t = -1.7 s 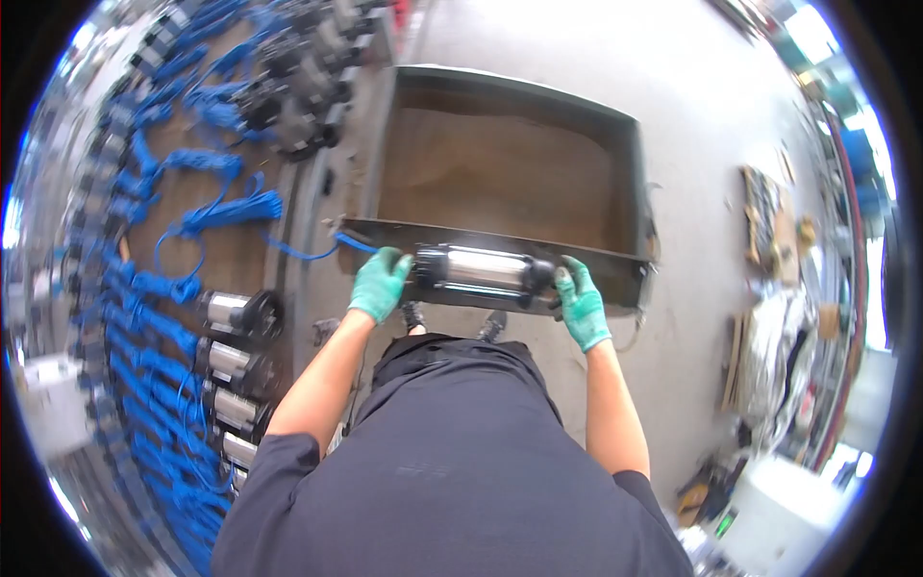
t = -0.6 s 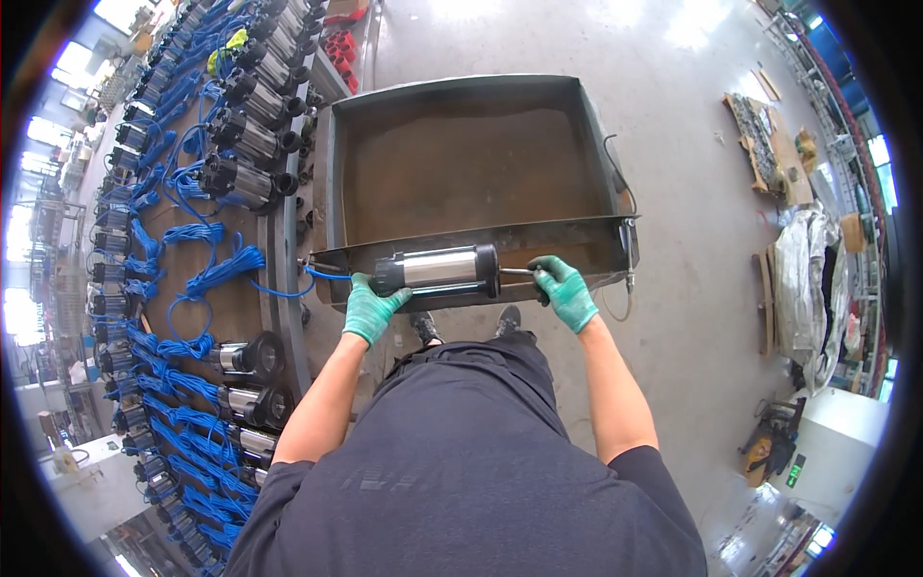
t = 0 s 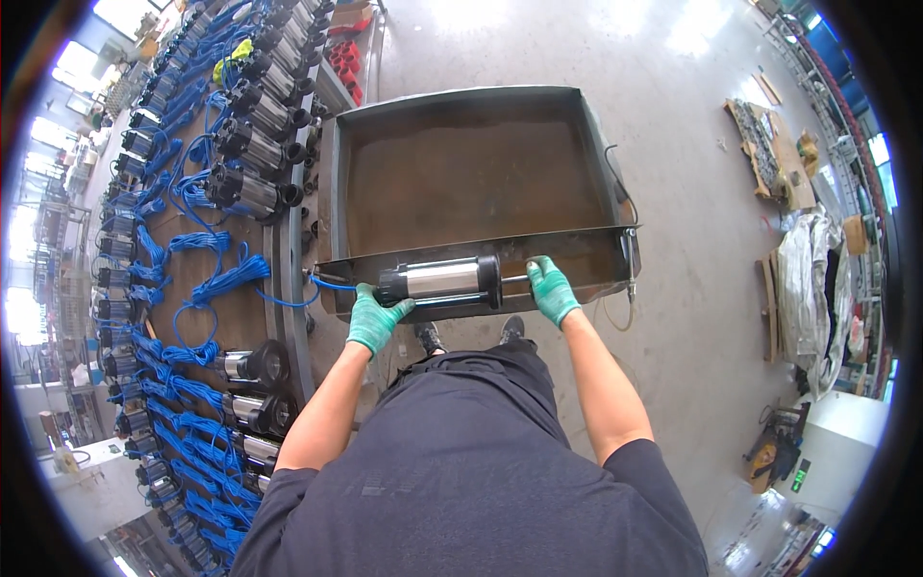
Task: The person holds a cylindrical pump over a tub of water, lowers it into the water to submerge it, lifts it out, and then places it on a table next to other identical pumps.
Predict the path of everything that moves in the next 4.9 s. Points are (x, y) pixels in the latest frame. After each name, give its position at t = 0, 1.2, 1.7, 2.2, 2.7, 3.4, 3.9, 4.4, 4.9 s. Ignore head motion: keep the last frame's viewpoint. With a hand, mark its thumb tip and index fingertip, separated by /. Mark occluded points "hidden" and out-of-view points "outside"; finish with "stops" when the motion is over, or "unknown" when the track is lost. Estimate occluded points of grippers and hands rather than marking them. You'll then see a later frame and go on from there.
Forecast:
air inflator gun with hose: (630, 257) (630, 257) (630, 257) (630, 257) (630, 257) (630, 257) (625, 261) (592, 285) (555, 301)
right hand: (530, 261)/(532, 264) (521, 257)/(526, 281) (526, 291)/(528, 263) (530, 292)/(524, 269) (519, 267)/(530, 268) (516, 289)/(532, 288) (614, 284)/(635, 281) (580, 250)/(580, 249) (552, 270)/(543, 275)

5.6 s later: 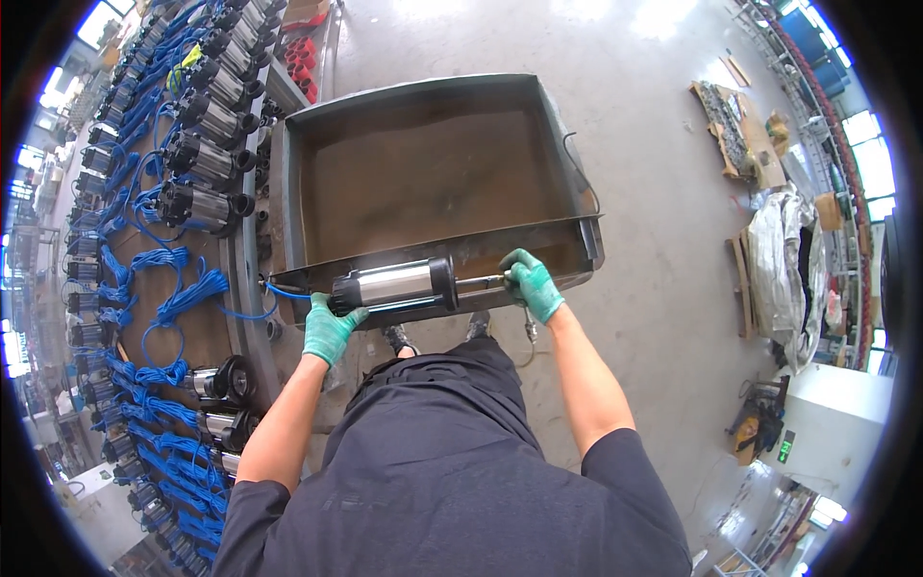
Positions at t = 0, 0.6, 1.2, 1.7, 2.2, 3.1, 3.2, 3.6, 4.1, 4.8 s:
metal air valve stem: (281, 286) (281, 286) (281, 286) (288, 285) (295, 298) (311, 300) (308, 300) (310, 300) stops
air inflator gun with hose: (522, 296) (606, 256) (593, 251) stops
left hand: (365, 311)/(338, 297) (380, 306)/(347, 297) (308, 297)/(287, 297) (286, 268)/(293, 276) (296, 288)/(305, 285) (329, 304)/(330, 288) (325, 304)/(326, 283) (319, 294)/(328, 282) (326, 294)/(329, 289) (324, 308)/(322, 303)
right hand: (512, 269)/(503, 269) (600, 223)/(608, 220) (426, 243)/(432, 233) (435, 239)/(441, 235) unknown

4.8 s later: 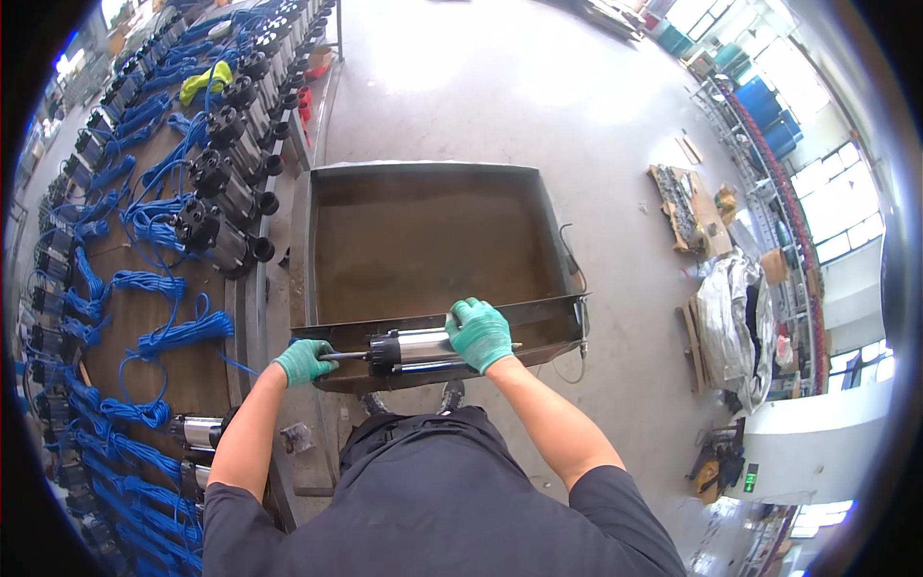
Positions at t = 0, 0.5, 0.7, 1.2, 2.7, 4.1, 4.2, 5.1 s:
air inflator gun with hose: (583, 325) (583, 325) (583, 325) (583, 325) (583, 325) (584, 320) (581, 320) (312, 395)
left hand: (336, 366)/(332, 360) (334, 350)/(324, 353) (332, 362)/(328, 351) (331, 365)/(320, 359) (339, 360)/(335, 352) (309, 377)/(293, 349) (308, 377)/(289, 352) (262, 354)/(283, 361)
right hand: (452, 315)/(460, 315) (450, 314)/(456, 314) (449, 314)/(454, 314) (447, 314)/(453, 314) (456, 312)/(461, 310) (571, 327)/(582, 328) (578, 336)/(590, 339) (442, 352)/(441, 336)

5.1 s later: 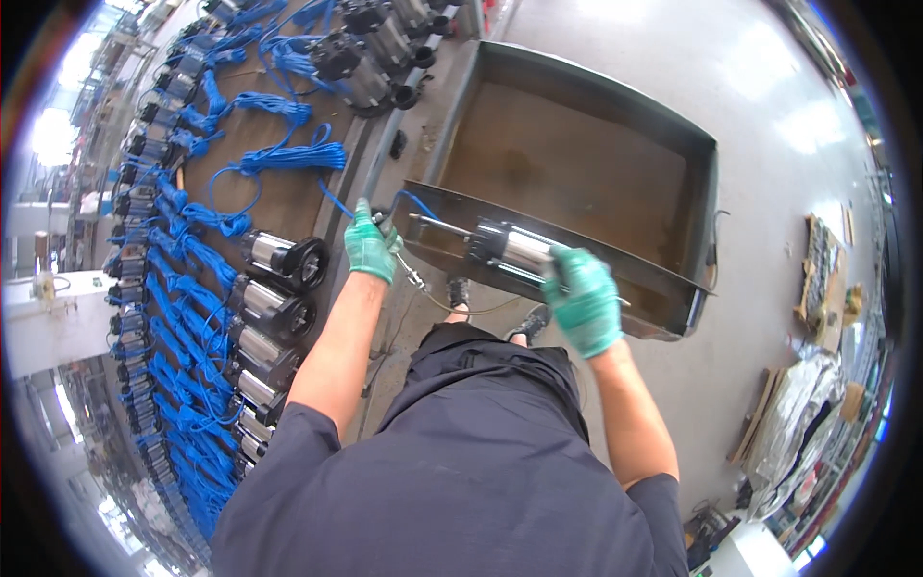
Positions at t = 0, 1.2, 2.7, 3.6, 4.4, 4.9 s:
steel and black cylindrical pump with blue cable: (528, 254) (545, 270) (530, 258) (544, 265) (628, 200) (583, 188)
metal air valve stem: (623, 301) (623, 301) (623, 301) hidden (720, 209) (669, 203)
metal air valve stem: (440, 225) (440, 225) (440, 225) (440, 225) (540, 141) (509, 155)
air inflator gun with hose: (395, 252) (398, 244) (692, 326) (698, 319) stops
left hand: (364, 196)/(383, 210) (421, 195)/(424, 216) (520, 251)/(527, 249) (452, 201)/(447, 194) (495, 185)/(488, 181) (491, 175)/(484, 178)
right hand: (548, 268)/(555, 251) (576, 251)/(581, 251) (680, 353)/(687, 349) (589, 273)/(590, 270) (666, 194)/(668, 192) (617, 184)/(618, 170)

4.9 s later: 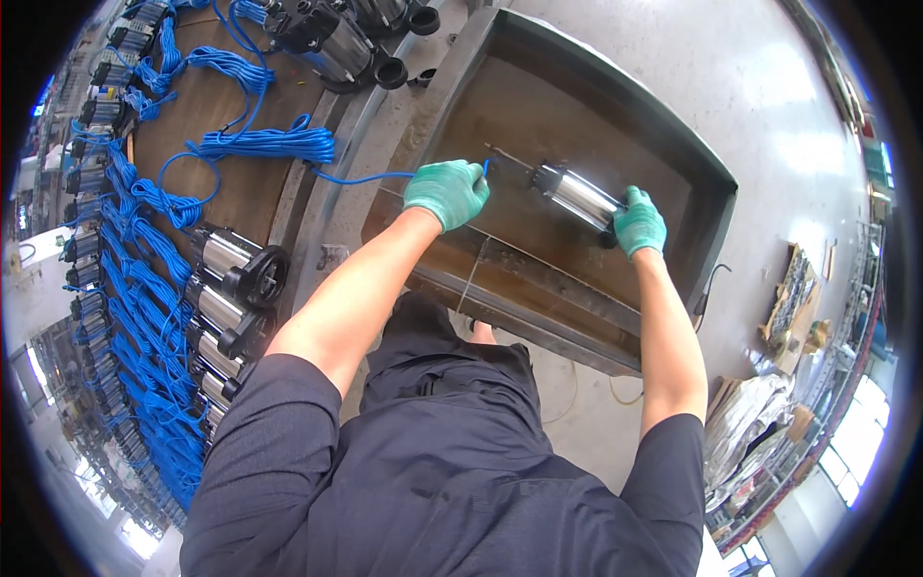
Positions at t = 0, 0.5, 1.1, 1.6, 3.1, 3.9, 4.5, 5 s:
metal air valve stem: (676, 249) (621, 229) stops
left hand: (485, 182)/(475, 181) (470, 175)/(460, 177) (464, 170)/(452, 172) (460, 165)/(446, 168) (455, 163)/(443, 164) (456, 165)/(444, 165) (462, 170)/(450, 168) (460, 170)/(451, 159)
right hand: (623, 209)/(627, 193) (629, 235)/(634, 219) (669, 287)/(668, 283) stops

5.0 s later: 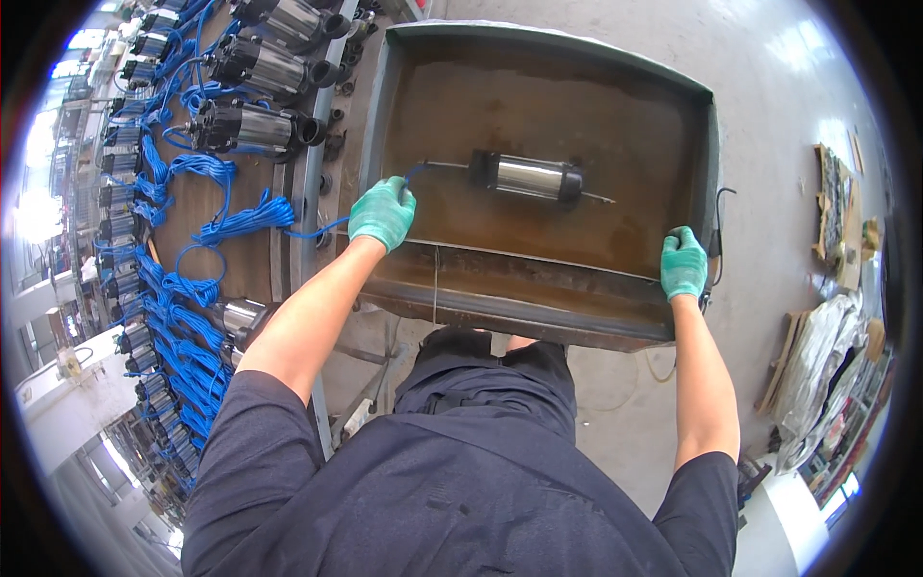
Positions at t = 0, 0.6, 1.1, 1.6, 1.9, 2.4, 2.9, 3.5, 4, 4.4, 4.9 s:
steel and black cylindrical pump with blue cable: (528, 177) (535, 174) (528, 169) (517, 183) (516, 187) (516, 189) (523, 198) (446, 284) (483, 292) (492, 305) (497, 294)
metal air valve stem: (598, 198) (598, 198) (586, 198) (575, 221) (572, 218) (571, 222) (593, 245) (558, 311) (575, 316) hidden hidden
metal air valve stem: (447, 164) (447, 164) hidden hidden hidden hidden hidden (334, 293) (376, 298) (398, 267) (406, 268)
left hand: (407, 189)/(401, 181) (537, 172)/(531, 162) (548, 179)/(539, 170) (526, 197)/(520, 193) (518, 196)/(512, 193) (518, 196)/(510, 193) (511, 200)/(489, 196) (535, 305)/(504, 307) (541, 327)/(525, 306) (381, 286)/(378, 255) (393, 244)/(395, 263)
right hand: (675, 236)/(674, 233) (669, 232)/(670, 231) (661, 228)/(664, 228) (659, 228)/(662, 228) (659, 228)/(662, 227) (662, 226)/(665, 226) (646, 234)/(651, 225) (567, 309)/(565, 287) (582, 321)/(578, 300) (541, 291)/(553, 263) (542, 278)/(548, 266)

